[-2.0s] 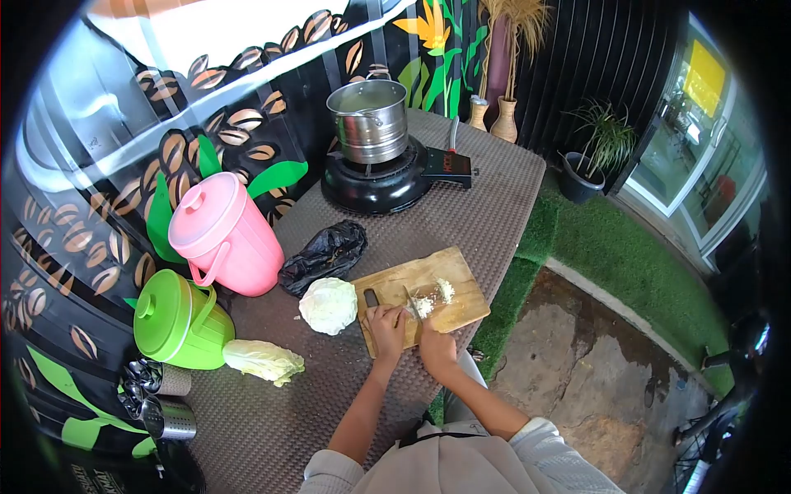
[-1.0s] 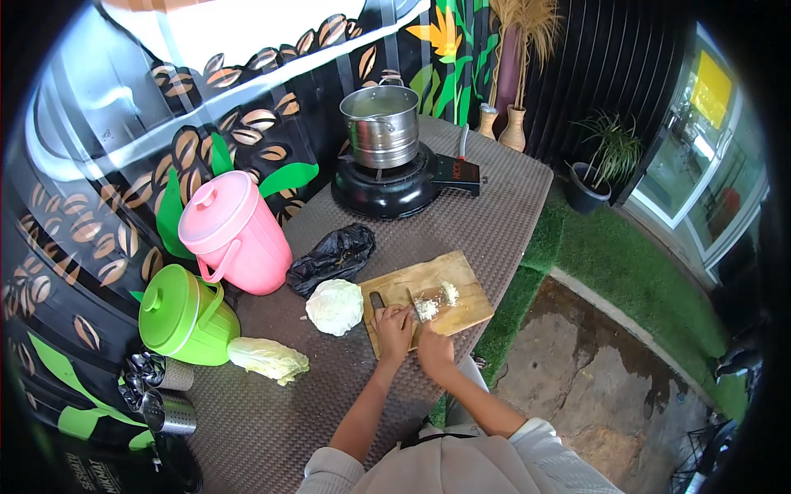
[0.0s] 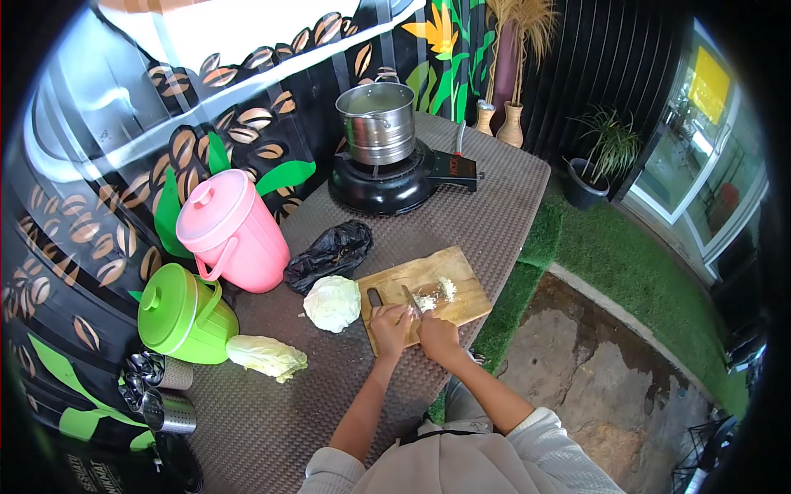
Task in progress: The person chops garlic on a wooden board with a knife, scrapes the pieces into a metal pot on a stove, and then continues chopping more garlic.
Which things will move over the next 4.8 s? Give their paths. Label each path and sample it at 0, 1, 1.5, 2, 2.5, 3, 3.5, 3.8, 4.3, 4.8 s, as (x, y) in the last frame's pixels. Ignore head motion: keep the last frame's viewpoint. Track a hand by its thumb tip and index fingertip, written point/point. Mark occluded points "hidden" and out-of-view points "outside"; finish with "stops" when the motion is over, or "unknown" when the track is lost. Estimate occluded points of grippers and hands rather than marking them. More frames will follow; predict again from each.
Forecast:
black-handled kitchen knife: (414, 305) (410, 308) (411, 307) (427, 310) (437, 309) (444, 320) (440, 316) (437, 317) (442, 315) (456, 319)
left hand: (407, 313)/(405, 309) (405, 312)/(406, 308) (406, 312)/(405, 310) (411, 309)/(410, 304) (433, 333)/(439, 314) (426, 312)/(424, 295) (418, 314)/(418, 309) (442, 333)/(443, 315) (436, 324)/(433, 303) (420, 316)/(419, 307)
right hand: (423, 329)/(429, 321) (417, 334)/(424, 327) (418, 332)/(426, 325) (431, 322)/(431, 332) (448, 314)/(441, 331) (454, 325)/(451, 343) (447, 331)/(457, 329) (446, 333)/(456, 322) (453, 335)/(462, 325) (462, 334)/(472, 333)

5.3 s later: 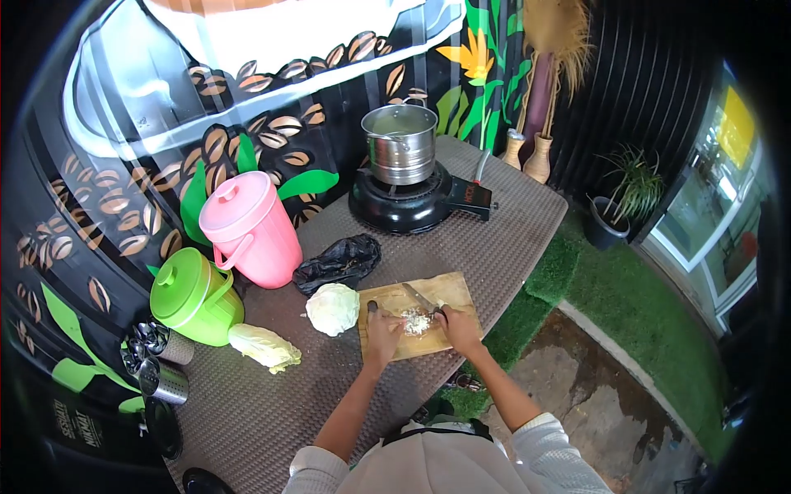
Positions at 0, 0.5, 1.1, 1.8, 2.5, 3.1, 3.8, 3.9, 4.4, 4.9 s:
wooden cutting board: (418, 316) (417, 316) (418, 318) (415, 322) (430, 307) (438, 173) (365, 115) (363, 118) (359, 119) (366, 117)
black-handled kitchen knife: (429, 305) (439, 300) (454, 305) (456, 309) (490, 291) (498, 146) (411, 96) (409, 96) (405, 98) (398, 108)
small pile of minced garlic: (443, 312) (443, 312) (443, 312) (438, 322) (458, 308) (469, 161) (392, 102) (389, 104) (391, 104) (399, 100)
larger pile of chopped garlic: (415, 322) (415, 322) (415, 322) (408, 329) (426, 312) (437, 169) (367, 112) (364, 114) (369, 113) (376, 112)
left hand: (402, 322)/(401, 318) (404, 323)/(401, 321) (403, 327)/(400, 318) (398, 330)/(393, 321) (409, 307)/(401, 294) (420, 163)/(410, 160) (353, 97)/(345, 103) (352, 100)/(346, 105) (359, 96)/(348, 105) (361, 88)/(361, 100)
right hand: (437, 315)/(445, 315) (450, 311)/(457, 311) (461, 315)/(469, 312) (467, 322)/(461, 330) (498, 308)/(489, 315) (509, 154)/(501, 163) (420, 97)/(417, 107) (417, 99)/(415, 109) (413, 103)/(414, 105) (412, 129)/(411, 117)

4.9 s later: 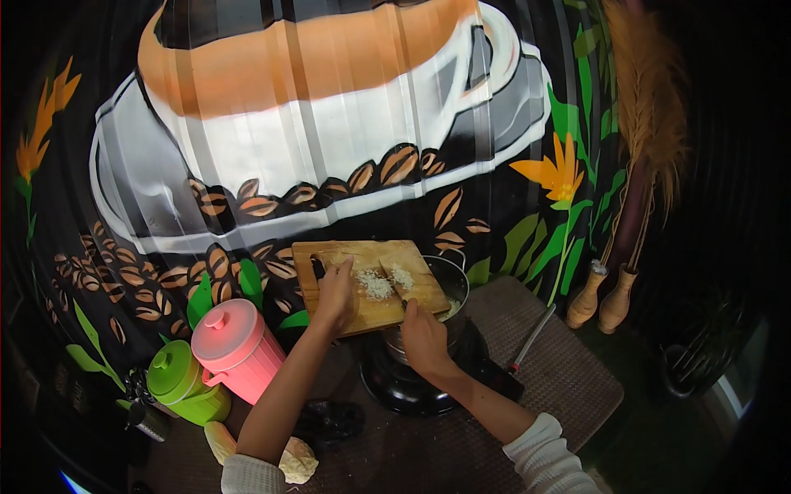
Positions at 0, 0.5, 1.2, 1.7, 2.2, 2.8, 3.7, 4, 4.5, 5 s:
wooden cutting board: (367, 285) (360, 289) (356, 292) (364, 286) (367, 283) (364, 288) (362, 297) (359, 295) (344, 284) (336, 284)
black-handled kitchen knife: (399, 290) (436, 295) (418, 299) (390, 300) (374, 311) (404, 311) (392, 289) (439, 294) (427, 299) (388, 301)
small pile of minced garlic: (403, 278) (433, 292) hidden hidden hidden hidden hidden hidden hidden hidden
larger pile of chopped garlic: (374, 285) (374, 286) (373, 289) (390, 287) hidden hidden hidden hidden hidden hidden
left hand: (348, 256)/(356, 267) (347, 258)/(350, 264) (345, 258)/(347, 264) (321, 249)/(340, 250) (328, 244)/(361, 252) (330, 252)/(343, 258) (315, 261)/(350, 260) (318, 257)/(348, 262) (264, 257)/(283, 246) (262, 269)/(282, 252)
right hand: (411, 324)/(413, 309) (431, 324)/(439, 310) (421, 327)/(431, 317) (398, 325)/(401, 313) (383, 329)/(388, 314) (412, 331)/(419, 318) (395, 308)/(398, 297) (440, 321)/(448, 307) (432, 329)/(439, 316) (405, 336)/(412, 323)

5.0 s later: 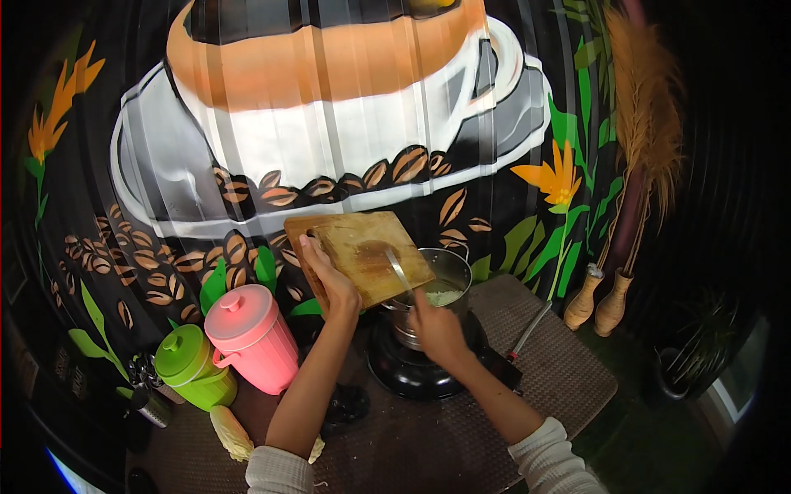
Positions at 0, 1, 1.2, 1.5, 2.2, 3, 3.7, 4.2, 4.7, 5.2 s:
wooden cutting board: (360, 261) (374, 262) (368, 267) (374, 264) (376, 256) (377, 261) (363, 265) (362, 272) (367, 383) (378, 462)
black-handled kitchen knife: (403, 279) (385, 278) (429, 277) (382, 270) (442, 262) (446, 271) (413, 295) (442, 295) (494, 363) (455, 466)
left hand: (299, 242)/(309, 234) (313, 253)/(320, 240) (304, 259)/(307, 247) (317, 252)/(333, 234) (287, 266)/(309, 252) (283, 274)/(296, 261) (291, 276)/(285, 266) (264, 289)/(287, 262) (228, 370)/(302, 348) (307, 427)/(348, 436)
right hand: (417, 310)/(424, 299) (396, 305)/(400, 290) (428, 294)/(431, 283) (395, 294)/(398, 281) (453, 277)/(449, 291) (457, 304)/(463, 290) (431, 317)/(440, 311) (448, 309)/(453, 305) (482, 383)/(474, 383) (436, 479)/(449, 483)

